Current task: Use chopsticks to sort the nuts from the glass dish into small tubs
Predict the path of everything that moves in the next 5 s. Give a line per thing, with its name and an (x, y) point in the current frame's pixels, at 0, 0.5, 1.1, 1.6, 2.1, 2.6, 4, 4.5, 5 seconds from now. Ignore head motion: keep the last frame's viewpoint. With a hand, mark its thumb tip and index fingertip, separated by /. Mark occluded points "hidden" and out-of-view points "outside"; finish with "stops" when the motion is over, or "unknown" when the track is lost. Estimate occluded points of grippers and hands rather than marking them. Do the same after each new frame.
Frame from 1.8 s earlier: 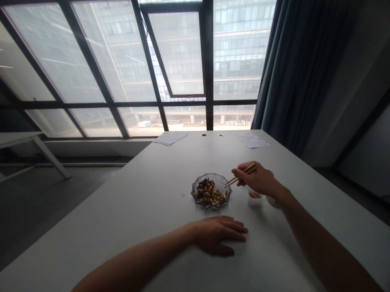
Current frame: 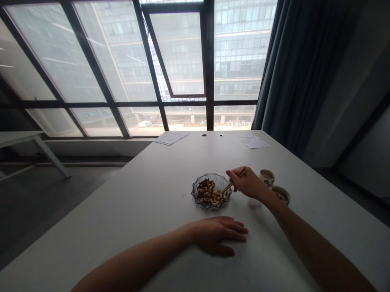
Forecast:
pair of wooden chopsticks: (234, 182) (242, 172) (255, 165) (233, 181) (232, 182) (232, 183) (230, 184) (230, 183) (258, 164)
right hand: (225, 171)/(231, 185) (234, 162)/(238, 176) (245, 156)/(247, 166) (224, 177)/(230, 187) (223, 177)/(230, 187) (223, 179)/(231, 188) (222, 183)/(229, 191) (220, 178)/(230, 190) (248, 156)/(251, 168)

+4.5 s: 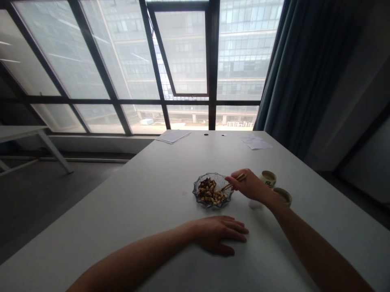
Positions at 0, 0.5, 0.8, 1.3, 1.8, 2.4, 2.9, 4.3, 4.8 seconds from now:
pair of wooden chopsticks: (233, 182) (262, 164) (266, 162) (239, 177) (233, 182) (245, 172) (283, 159) (252, 170) (282, 172)
right hand: (224, 177)/(233, 189) (252, 157)/(255, 168) (257, 154)/(259, 164) (229, 173)/(234, 180) (222, 175)/(229, 184) (234, 166)/(241, 177) (273, 152)/(276, 163) (241, 162)/(244, 172) (266, 164)/(270, 173)

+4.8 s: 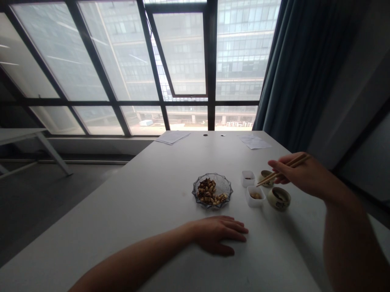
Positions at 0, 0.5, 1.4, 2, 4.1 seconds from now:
pair of wooden chopsticks: (282, 171) (253, 173) (268, 168) (278, 167) (238, 178)
right hand: (265, 164)/(270, 173) (240, 167)/(246, 178) (254, 160)/(258, 170) (263, 158)/(266, 168) (229, 174)/(237, 184)

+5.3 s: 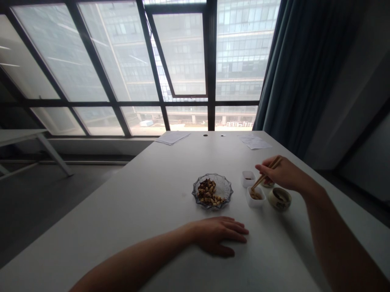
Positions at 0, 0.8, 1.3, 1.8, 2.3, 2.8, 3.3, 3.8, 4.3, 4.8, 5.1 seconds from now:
pair of wooden chopsticks: (267, 174) (236, 185) (232, 186) (234, 186) (238, 184) (235, 186) (278, 174) (234, 188) (231, 182) (231, 181) (261, 167)
right hand: (254, 167)/(263, 177) (227, 183)/(231, 190) (223, 181)/(231, 190) (223, 184)/(231, 192) (227, 180)/(235, 188) (225, 178)/(234, 189) (262, 166)/(268, 176) (222, 178)/(232, 192) (222, 177)/(229, 186) (223, 172)/(229, 184) (249, 160)/(251, 171)

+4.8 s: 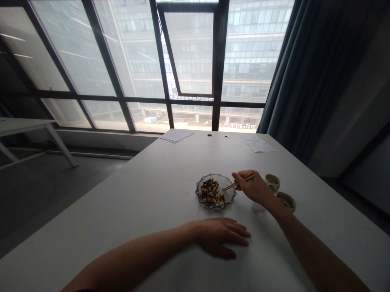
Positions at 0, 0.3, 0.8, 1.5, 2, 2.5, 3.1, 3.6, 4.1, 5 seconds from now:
pair of wooden chopsticks: (239, 182) (273, 170) (281, 176) (238, 188) (241, 186) (278, 168) (266, 175) (239, 185) (239, 185) (284, 173)
right hand: (231, 173)/(237, 186) (261, 162)/(261, 173) (264, 170)/(270, 182) (228, 184)/(235, 194) (232, 182)/(239, 192) (265, 159)/(268, 167) (254, 168)/(256, 178) (228, 182)/(236, 188) (232, 179)/(239, 186) (268, 166)/(272, 174)

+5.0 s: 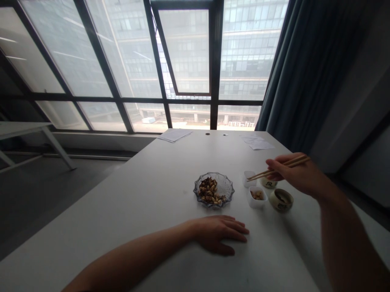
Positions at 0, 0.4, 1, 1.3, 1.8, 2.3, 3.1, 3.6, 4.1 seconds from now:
pair of wooden chopsticks: (277, 169) (244, 180) (236, 186) (253, 172) (270, 163) (241, 182) (234, 186) stops
right hand: (261, 162)/(266, 171) (233, 177)/(238, 185) (226, 180)/(234, 191) (242, 165)/(246, 173) (258, 155)/(260, 164) (231, 183)/(235, 188) (226, 184)/(231, 190) (227, 180)/(235, 190) (225, 183)/(233, 190)

